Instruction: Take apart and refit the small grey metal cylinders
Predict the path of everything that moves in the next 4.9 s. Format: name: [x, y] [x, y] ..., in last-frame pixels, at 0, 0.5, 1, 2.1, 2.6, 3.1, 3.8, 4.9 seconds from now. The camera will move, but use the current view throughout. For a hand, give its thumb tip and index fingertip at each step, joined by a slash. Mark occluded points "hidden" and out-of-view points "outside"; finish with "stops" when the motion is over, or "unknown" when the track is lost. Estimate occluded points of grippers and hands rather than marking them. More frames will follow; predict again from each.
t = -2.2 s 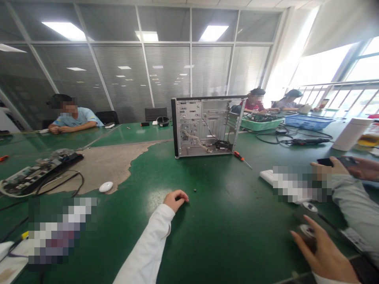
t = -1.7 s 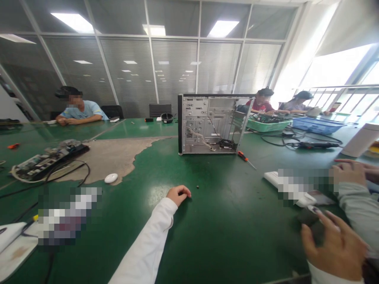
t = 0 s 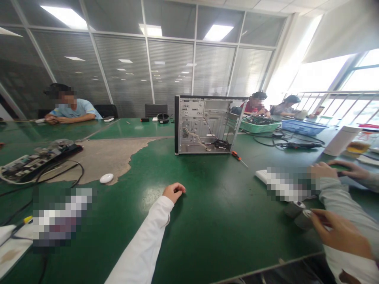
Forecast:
small grey metal cylinder: [294, 209] [294, 209] hidden [184, 194] [185, 192] [187, 187] [184, 183] [184, 184]
left hand: [181, 193]/[185, 191] [181, 192]/[185, 191] [181, 192]/[185, 191] [173, 194]/[180, 185] [175, 193]/[182, 185] [184, 195]/[186, 184] [185, 185]/[181, 184] [178, 178]/[187, 186]

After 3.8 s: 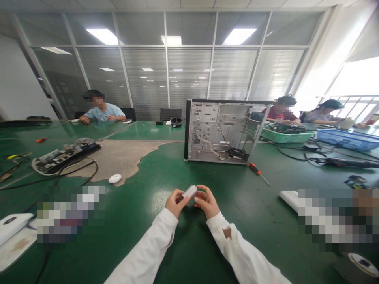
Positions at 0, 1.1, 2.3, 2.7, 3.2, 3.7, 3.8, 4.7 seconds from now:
small grey metal cylinder: [189, 193] [189, 195] [193, 197] [197, 196] [199, 193] [196, 196] [194, 197] [190, 198]
left hand: [189, 198]/[186, 195] [183, 188]/[192, 198] [189, 195]/[189, 203] [186, 197]/[188, 198] [188, 198]/[189, 198] [188, 198]/[190, 198] [188, 197]/[190, 198] [189, 204]/[190, 194]
right hand: [196, 199]/[199, 188] [197, 197]/[200, 192] [197, 194]/[199, 193] [200, 192]/[196, 196] [202, 192]/[197, 195] [201, 193]/[198, 193] [200, 193]/[199, 191] [195, 205]/[190, 196]

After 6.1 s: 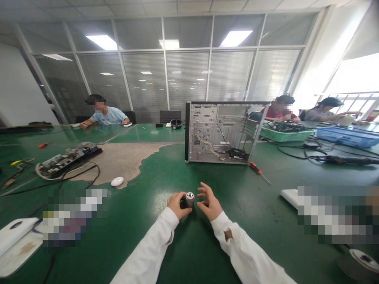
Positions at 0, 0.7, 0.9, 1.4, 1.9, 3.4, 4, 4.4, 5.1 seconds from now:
left hand: [190, 211]/[189, 197] [175, 193]/[169, 197] [174, 195]/[169, 197] [190, 205]/[188, 187] [194, 205]/[192, 196] [190, 203]/[188, 192] [190, 204]/[187, 192] [189, 204]/[187, 191] [192, 206]/[187, 193]
right hand: [200, 204]/[202, 184] [207, 192]/[216, 198] [207, 192]/[216, 198] [199, 196]/[198, 192] [192, 194]/[190, 193] [217, 195]/[211, 192] stops

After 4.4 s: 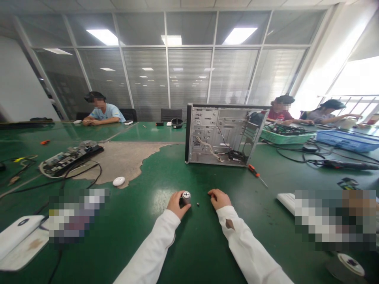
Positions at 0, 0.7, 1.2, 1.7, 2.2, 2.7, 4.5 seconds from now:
left hand: [188, 205]/[186, 193] [191, 207]/[186, 194] [192, 210]/[185, 197] [191, 210]/[184, 199] [190, 207]/[186, 194] [185, 210]/[186, 197] [180, 202]/[185, 198]
right hand: [213, 197]/[208, 194] [213, 200]/[208, 196] [216, 213]/[210, 208] [215, 211]/[210, 207] [214, 209]/[208, 202] [196, 209]/[193, 195] unknown

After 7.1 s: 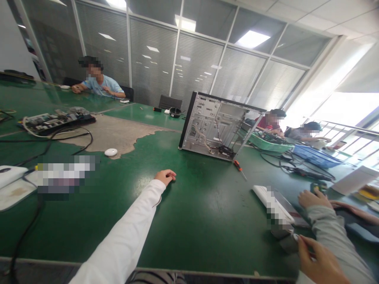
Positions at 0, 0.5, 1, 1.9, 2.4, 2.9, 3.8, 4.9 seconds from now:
small grey metal cylinder: [281, 230] [281, 230] [235, 207] [178, 179] [178, 179] [179, 176] [182, 176] [186, 184]
left hand: [171, 178]/[176, 176] [171, 178]/[175, 176] [170, 178]/[175, 176] [173, 186]/[178, 172] [180, 186]/[180, 176] [180, 184]/[179, 172] [182, 181]/[182, 171] [184, 188]/[190, 179]

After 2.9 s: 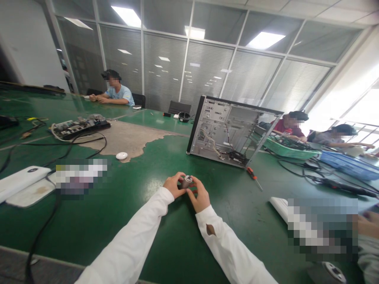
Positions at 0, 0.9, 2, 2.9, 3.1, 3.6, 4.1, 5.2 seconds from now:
small grey metal cylinder: [187, 182] [189, 182] [193, 191] [193, 185] [189, 186] [187, 183] [193, 186] [191, 186]
left hand: [187, 191]/[187, 178] [189, 187]/[189, 177] [191, 194]/[197, 186] [190, 195]/[193, 179] [187, 192]/[191, 178] [188, 191]/[190, 179] [195, 194]/[191, 182] [188, 182]/[193, 179]
right hand: [190, 190]/[192, 177] [193, 188]/[194, 184] [197, 187]/[195, 183] [193, 192]/[193, 181] [191, 192]/[188, 182] [190, 191]/[187, 178] [194, 185]/[193, 180] [198, 184]/[198, 183]

